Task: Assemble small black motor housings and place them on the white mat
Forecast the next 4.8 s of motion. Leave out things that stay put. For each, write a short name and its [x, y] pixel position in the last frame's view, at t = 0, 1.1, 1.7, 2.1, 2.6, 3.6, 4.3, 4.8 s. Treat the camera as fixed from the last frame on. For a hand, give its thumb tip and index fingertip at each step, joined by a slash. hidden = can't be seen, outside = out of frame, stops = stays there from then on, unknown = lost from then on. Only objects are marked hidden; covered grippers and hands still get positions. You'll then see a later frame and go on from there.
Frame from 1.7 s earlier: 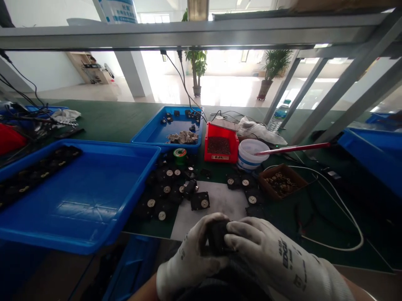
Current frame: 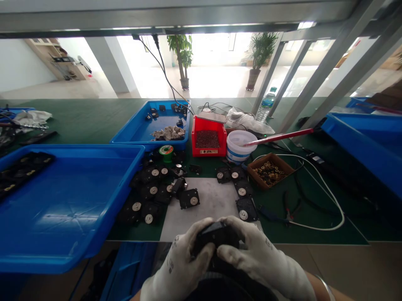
black motor housing with silver disc: [215, 240] [209, 229] [203, 227] [200, 226] [199, 227] [205, 229] [201, 223] [204, 225]
dark blue tester with metal pins: [269, 214] hidden [222, 226] [218, 223] [216, 223] [223, 226] stops
left hand: [208, 246]/[212, 224] [213, 230]/[211, 209] [207, 228]/[211, 208] [205, 225]/[207, 209] [205, 226]/[208, 209] [212, 231]/[212, 214] [206, 224]/[204, 207] [208, 227]/[207, 208]

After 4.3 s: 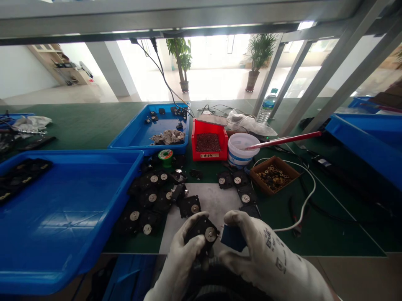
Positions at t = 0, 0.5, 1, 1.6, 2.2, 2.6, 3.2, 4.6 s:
black motor housing with silver disc: [203, 234] [206, 236] [206, 238] [204, 238] [182, 223] [174, 218] hidden hidden
dark blue tester with metal pins: [233, 237] [231, 238] [230, 239] [227, 239] [235, 238] [246, 234] hidden [216, 191]
left hand: [209, 235]/[206, 215] [211, 239]/[209, 217] [209, 242]/[209, 219] [206, 244]/[208, 219] [174, 224]/[184, 210] [183, 226]/[201, 215] [209, 224]/[198, 189] [194, 214]/[196, 204]
right hand: [226, 243]/[226, 219] [228, 233]/[223, 239] [221, 234]/[220, 238] [223, 240]/[217, 239] [230, 229]/[229, 231] [241, 225]/[238, 227] unknown

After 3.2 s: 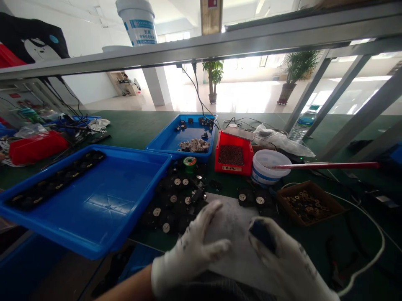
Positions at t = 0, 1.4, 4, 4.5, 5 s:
black motor housing with silver disc: [245, 198] [245, 198] [245, 198] [245, 198] [246, 219]
dark blue tester with metal pins: hidden [235, 207] hidden hidden [324, 292]
left hand: [224, 240]/[217, 201] [210, 226]/[213, 216] [218, 184]/[218, 178] [238, 194]/[239, 176] [234, 225]/[261, 195]

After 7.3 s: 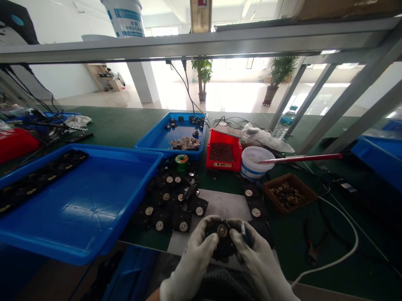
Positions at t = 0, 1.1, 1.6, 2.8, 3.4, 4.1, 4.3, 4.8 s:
black motor housing with silver disc: [222, 237] [217, 237] [214, 248] [216, 250] [215, 250] [218, 251] [218, 254] [219, 257]
dark blue tester with metal pins: [246, 235] [248, 244] [237, 247] [239, 250] [237, 249] [242, 247] stops
left hand: [219, 229]/[220, 218] [220, 234]/[217, 218] [217, 253]/[220, 227] [218, 256]/[221, 229] [217, 257]/[220, 229] [219, 279]/[219, 226] [219, 282]/[220, 228] [218, 279]/[224, 230]
right hand: [227, 224]/[223, 223] [245, 235]/[241, 237] [228, 232]/[228, 241] [231, 236]/[230, 242] [230, 237]/[228, 243] [230, 269]/[230, 228] [231, 275]/[227, 231] [229, 276]/[223, 237]

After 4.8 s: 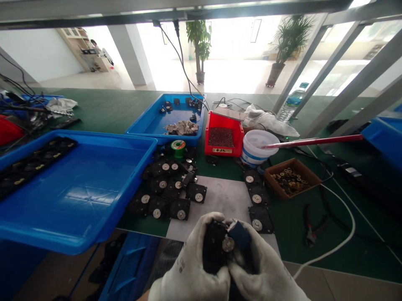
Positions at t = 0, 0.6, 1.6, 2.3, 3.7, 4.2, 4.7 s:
black motor housing with silver disc: [218, 244] [214, 233] [215, 242] [215, 241] [216, 237] [217, 239] [217, 243]
dark blue tester with metal pins: [241, 237] [249, 225] [240, 246] [239, 246] hidden [277, 258] [266, 269]
left hand: [218, 266]/[223, 219] [216, 240]/[216, 214] [219, 248]/[220, 221] [217, 248]/[220, 220] [215, 243]/[218, 215] [216, 246]/[221, 216] [216, 249]/[221, 218]
right hand: [228, 263]/[222, 225] [243, 221]/[239, 217] [235, 234]/[230, 236] [235, 233]/[229, 236] unknown

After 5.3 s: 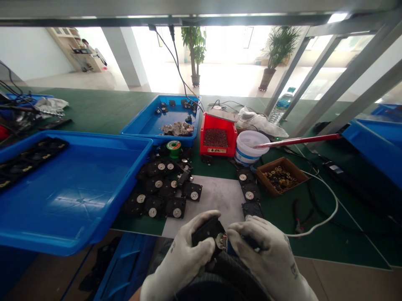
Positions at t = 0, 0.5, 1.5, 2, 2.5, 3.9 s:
black motor housing with silver disc: [211, 237] [211, 235] [212, 200] [208, 200] stops
black motor housing with silver disc: [252, 211] [252, 211] [252, 211] [255, 214] [256, 223] [254, 232]
dark blue tester with metal pins: [236, 243] [235, 242] [283, 227] [267, 223] [274, 228] [271, 223]
left hand: [210, 243]/[217, 216] [210, 242]/[218, 216] [210, 204]/[219, 190] [237, 227]/[235, 203] [253, 224]/[250, 213] [257, 236]/[254, 217]
right hand: [229, 229]/[229, 238] [230, 227]/[230, 236] [265, 217]/[267, 219] [257, 216]/[258, 206] [260, 221]/[253, 213] [256, 222]/[251, 216]

